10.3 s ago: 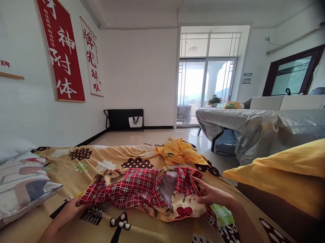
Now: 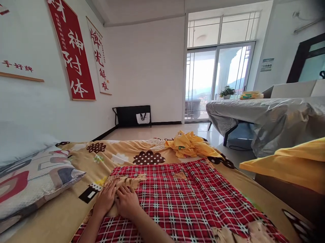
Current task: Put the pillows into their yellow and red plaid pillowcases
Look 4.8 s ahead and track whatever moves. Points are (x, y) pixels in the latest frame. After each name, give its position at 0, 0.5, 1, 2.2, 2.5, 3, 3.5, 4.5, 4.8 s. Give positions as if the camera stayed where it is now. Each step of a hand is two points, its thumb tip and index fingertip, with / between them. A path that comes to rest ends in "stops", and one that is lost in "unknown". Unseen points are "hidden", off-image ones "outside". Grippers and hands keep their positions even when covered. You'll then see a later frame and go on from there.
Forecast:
left hand: (112, 189)/(115, 181) (116, 186)/(119, 180) (124, 174)/(124, 169) (131, 170)/(130, 165) (133, 173)/(130, 167) (151, 186)/(154, 179) outside (203, 207)/(200, 207) (199, 206)/(197, 208)
right hand: (114, 199)/(115, 188) (170, 176)/(166, 172) (131, 177)/(133, 171) (162, 169)/(165, 163) (165, 175)/(165, 169) outside/(245, 231) outside unknown

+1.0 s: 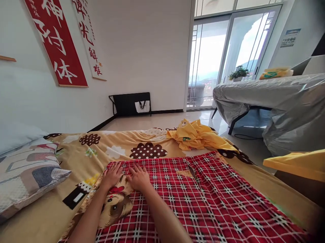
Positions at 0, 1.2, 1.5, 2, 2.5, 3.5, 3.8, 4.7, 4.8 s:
red plaid pillowcase: (165, 196) (165, 196) (165, 196) (165, 196) (165, 196) (163, 203) (164, 202) (163, 194) (163, 193)
left hand: (120, 171)/(121, 164) (127, 166)/(127, 160) (130, 169)/(128, 162) (151, 189)/(154, 178) outside (219, 219)/(213, 216) (213, 217)/(210, 217) (205, 184)/(202, 176) (198, 175)/(194, 171)
right hand: (127, 176)/(129, 168) (164, 165)/(167, 157) (168, 173)/(167, 165) outside outside unknown

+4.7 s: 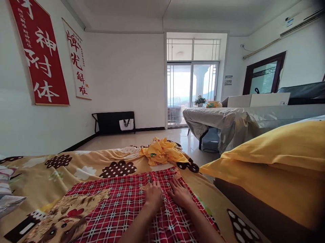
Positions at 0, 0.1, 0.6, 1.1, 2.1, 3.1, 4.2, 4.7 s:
geometric patterned pillow: (6, 192) (6, 192) (6, 192) (6, 192) (6, 192) (6, 192) (6, 192) outside
left hand: (158, 192)/(158, 186) (155, 186)/(153, 182) (150, 185)/(150, 187) (152, 182)/(154, 179) (171, 197)/(171, 187) outside outside outside
right hand: (167, 190)/(169, 181) (167, 191)/(168, 181) (164, 193)/(164, 185) (168, 175)/(169, 169) (175, 242)/(168, 239) (151, 213)/(150, 199) (141, 236)/(139, 215) unknown

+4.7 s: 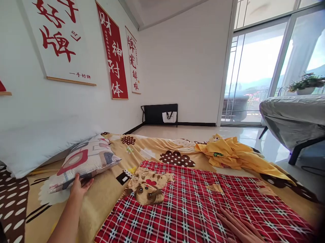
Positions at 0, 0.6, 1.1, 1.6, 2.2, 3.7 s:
geometric patterned pillow: (86, 161) (86, 141) hidden outside (308, 173) (211, 176)
left hand: (80, 175)/(82, 176) (91, 131)/(97, 126) (129, 138)/(134, 132) (188, 194)/(184, 173) (180, 163)/(180, 157) (185, 168)/(186, 163)

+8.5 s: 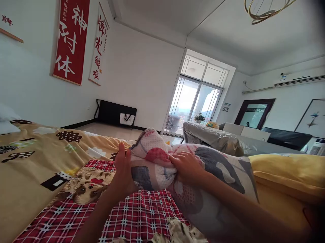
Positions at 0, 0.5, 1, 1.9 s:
geometric patterned pillow: (190, 179) (193, 194) (186, 196) (202, 186)
left hand: (147, 180)/(131, 153) (141, 189)/(145, 181) (142, 190)/(150, 190) (148, 189)/(154, 171)
right hand: (177, 173)/(167, 162) (166, 195)/(160, 174) (168, 218)/(162, 180) (182, 179)/(178, 176)

